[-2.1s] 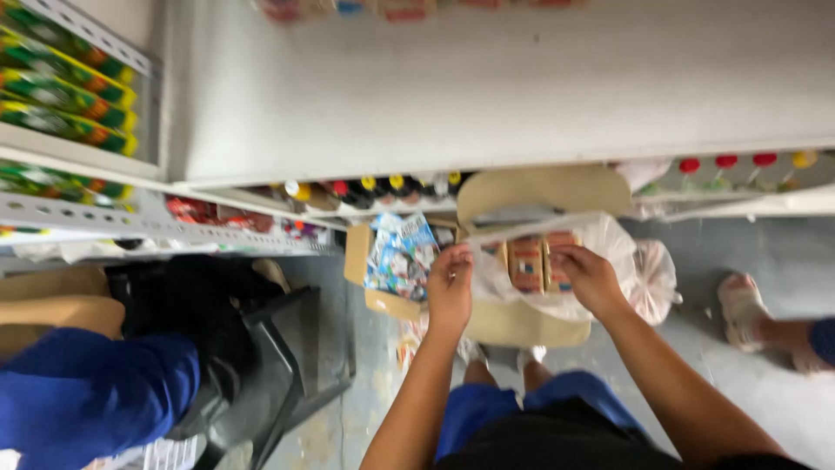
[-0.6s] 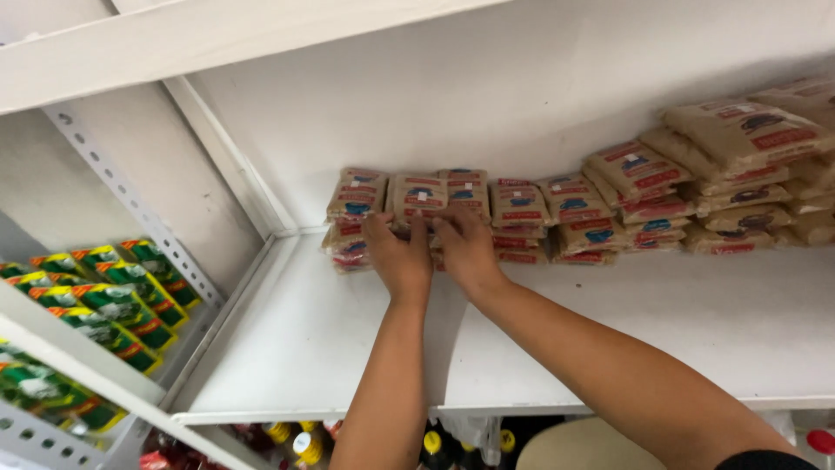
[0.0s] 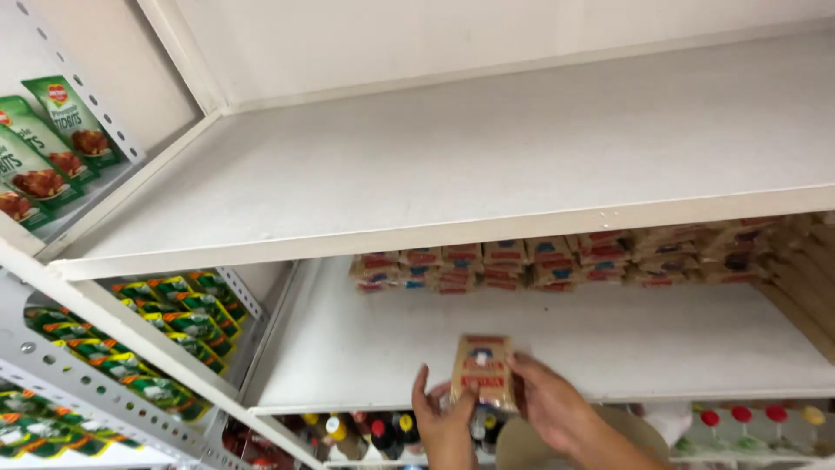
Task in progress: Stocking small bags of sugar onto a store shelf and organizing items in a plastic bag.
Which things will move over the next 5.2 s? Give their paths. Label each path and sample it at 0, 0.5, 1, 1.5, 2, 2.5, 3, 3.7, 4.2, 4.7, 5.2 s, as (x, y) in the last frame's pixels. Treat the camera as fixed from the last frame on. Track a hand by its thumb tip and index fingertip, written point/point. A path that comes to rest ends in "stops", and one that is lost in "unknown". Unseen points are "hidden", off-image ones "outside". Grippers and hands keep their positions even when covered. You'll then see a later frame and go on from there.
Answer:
small brown sugar pack: (483, 369) outside outside outside outside outside outside outside outside outside outside
left hand: (471, 388)/(424, 369) outside outside outside outside outside outside outside outside outside outside
right hand: (518, 359)/(502, 355) outside outside outside outside outside outside outside outside outside outside

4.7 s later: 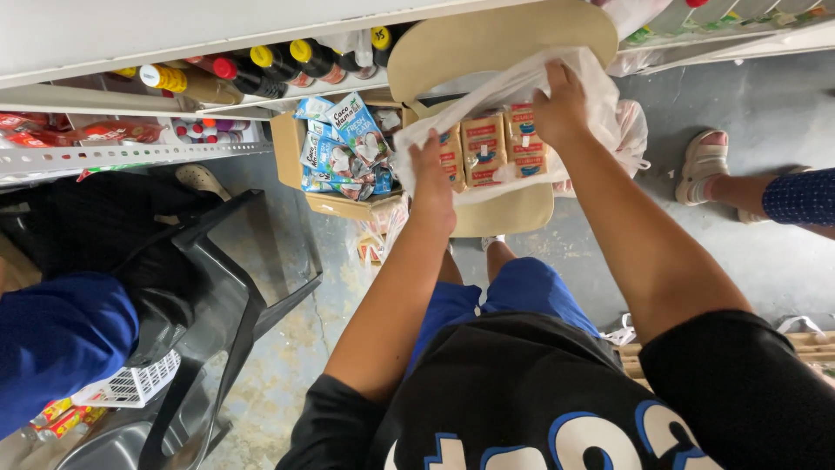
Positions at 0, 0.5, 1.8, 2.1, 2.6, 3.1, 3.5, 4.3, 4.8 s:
white plastic bag: (502, 133) (522, 148) (529, 124) stops
small brown sugar pack: hidden hidden hidden hidden hidden hidden hidden (424, 188) (474, 194)
left hand: (433, 136)/(418, 146) (428, 158)/(420, 164) outside outside unknown
right hand: (537, 92)/(550, 60) (568, 171)/(581, 114) (448, 47)/outside unknown

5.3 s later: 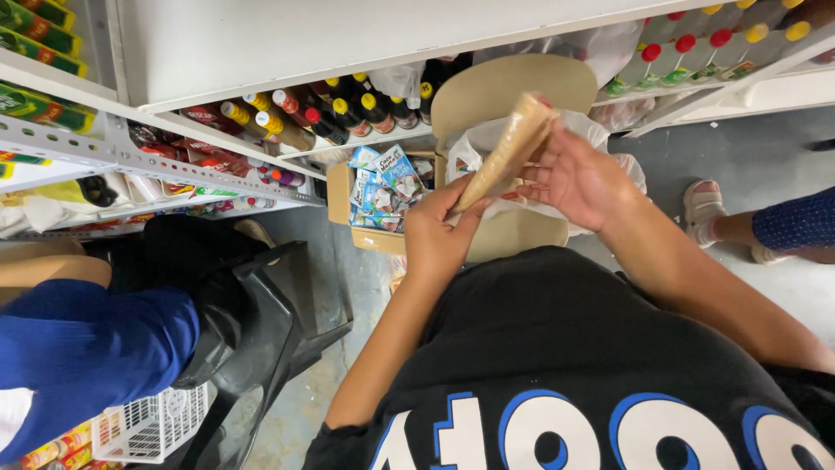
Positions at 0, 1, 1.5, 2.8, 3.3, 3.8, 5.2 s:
white plastic bag: (528, 157) (528, 157) (528, 157) (528, 157) (542, 157) (550, 161) outside
small brown sugar pack: (505, 157) (528, 191) (561, 173) (543, 175) (553, 171) (553, 171) hidden
left hand: (485, 202)/(477, 179) (495, 182)/(494, 184) (559, 184)/(553, 174) (547, 183)/(550, 187) (480, 166)/(490, 165) (492, 177)/(510, 170) outside
right hand: (562, 120)/(516, 133) (559, 193)/(549, 193) (573, 186)/(566, 172) (547, 194)/(560, 180) (565, 146)/(567, 146) (593, 152)/(617, 135) outside

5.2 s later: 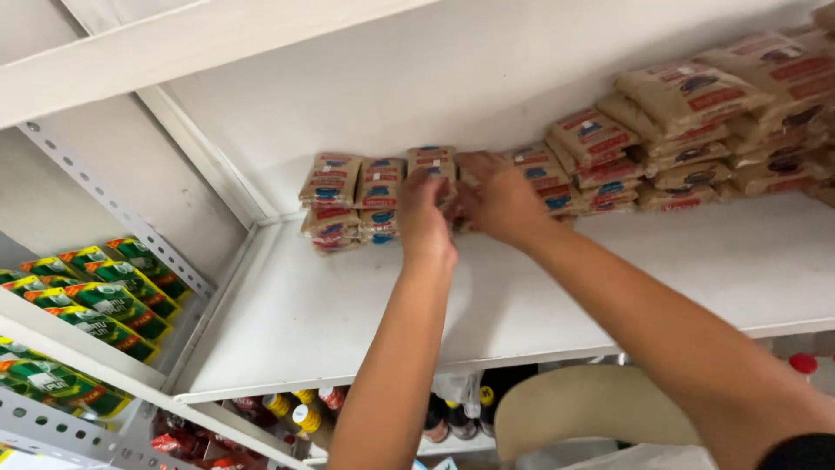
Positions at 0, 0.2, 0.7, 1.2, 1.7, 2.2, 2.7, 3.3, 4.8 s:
small brown sugar pack: (432, 167) (432, 167) (421, 170) (428, 202) (525, 440) outside outside outside outside
left hand: (433, 182)/(428, 170) (398, 194)/(382, 184) (416, 198)/(404, 188) (402, 227)/(406, 222) (504, 443)/(491, 389) outside outside outside outside
right hand: (458, 188)/(453, 156) (421, 194)/(421, 149) (438, 201)/(426, 184) (458, 227)/(440, 219) outside/(566, 468) outside outside outside outside

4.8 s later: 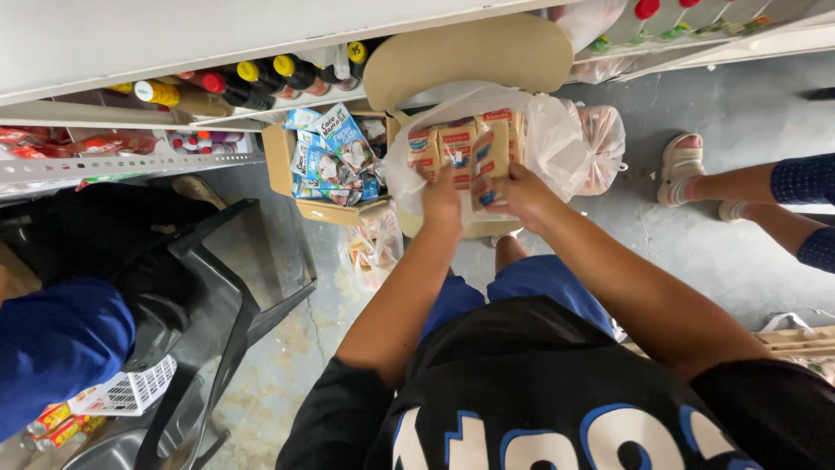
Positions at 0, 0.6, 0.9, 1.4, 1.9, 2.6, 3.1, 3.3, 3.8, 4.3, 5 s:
white plastic bag: (489, 146) (484, 151) (486, 151) (514, 167) stops
small brown sugar pack: (489, 167) (461, 154) (462, 154) (464, 161) stops
small brown sugar pack: hidden hidden hidden hidden hidden hidden hidden hidden hidden outside (469, 208)
left hand: (448, 165)/(447, 159) (403, 156)/(413, 159) (407, 149)/(410, 151) (422, 158)/(433, 148) (418, 192)/(439, 182) outside unknown
right hand: (489, 178)/(488, 175) (467, 172)/(478, 148) (467, 174)/(488, 132) (491, 151)/(488, 140) (486, 177)/(476, 164) outside unknown

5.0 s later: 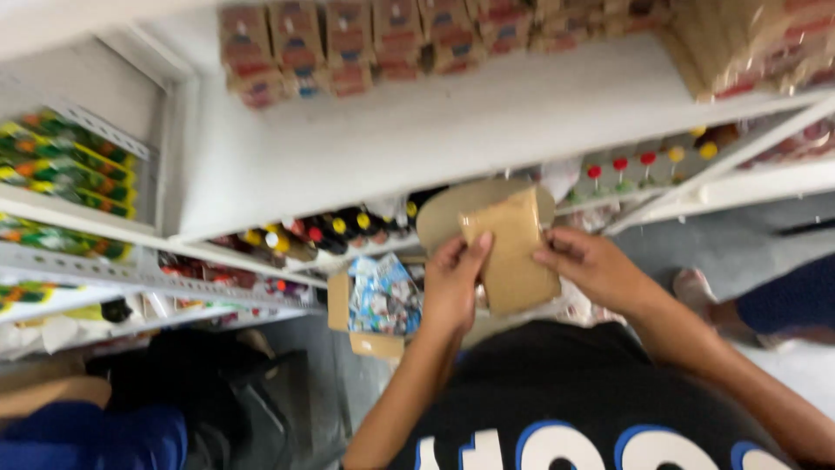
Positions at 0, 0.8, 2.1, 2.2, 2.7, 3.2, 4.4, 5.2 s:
white plastic bag: (555, 298) (555, 298) (555, 298) (555, 298) (555, 298) (555, 298) (530, 256) (505, 245)
small brown sugar pack: (511, 251) (532, 270) (551, 281) (552, 270) (548, 266) (550, 265) (523, 247) (523, 247)
left hand: (485, 239)/(492, 234) (492, 247)/(513, 250) (551, 300)/(550, 300) (552, 299)/(544, 295) (556, 298)/(551, 291) (512, 275)/(501, 289) (456, 262)/(457, 268) (496, 257)/(510, 260)
right hand: (540, 257)/(532, 241) (560, 297)/(539, 261) (560, 300)/(553, 299) (560, 293)/(555, 282) (557, 293)/(562, 277) (563, 292)/(571, 273) (590, 257)/(585, 256) (518, 231)/(504, 229)

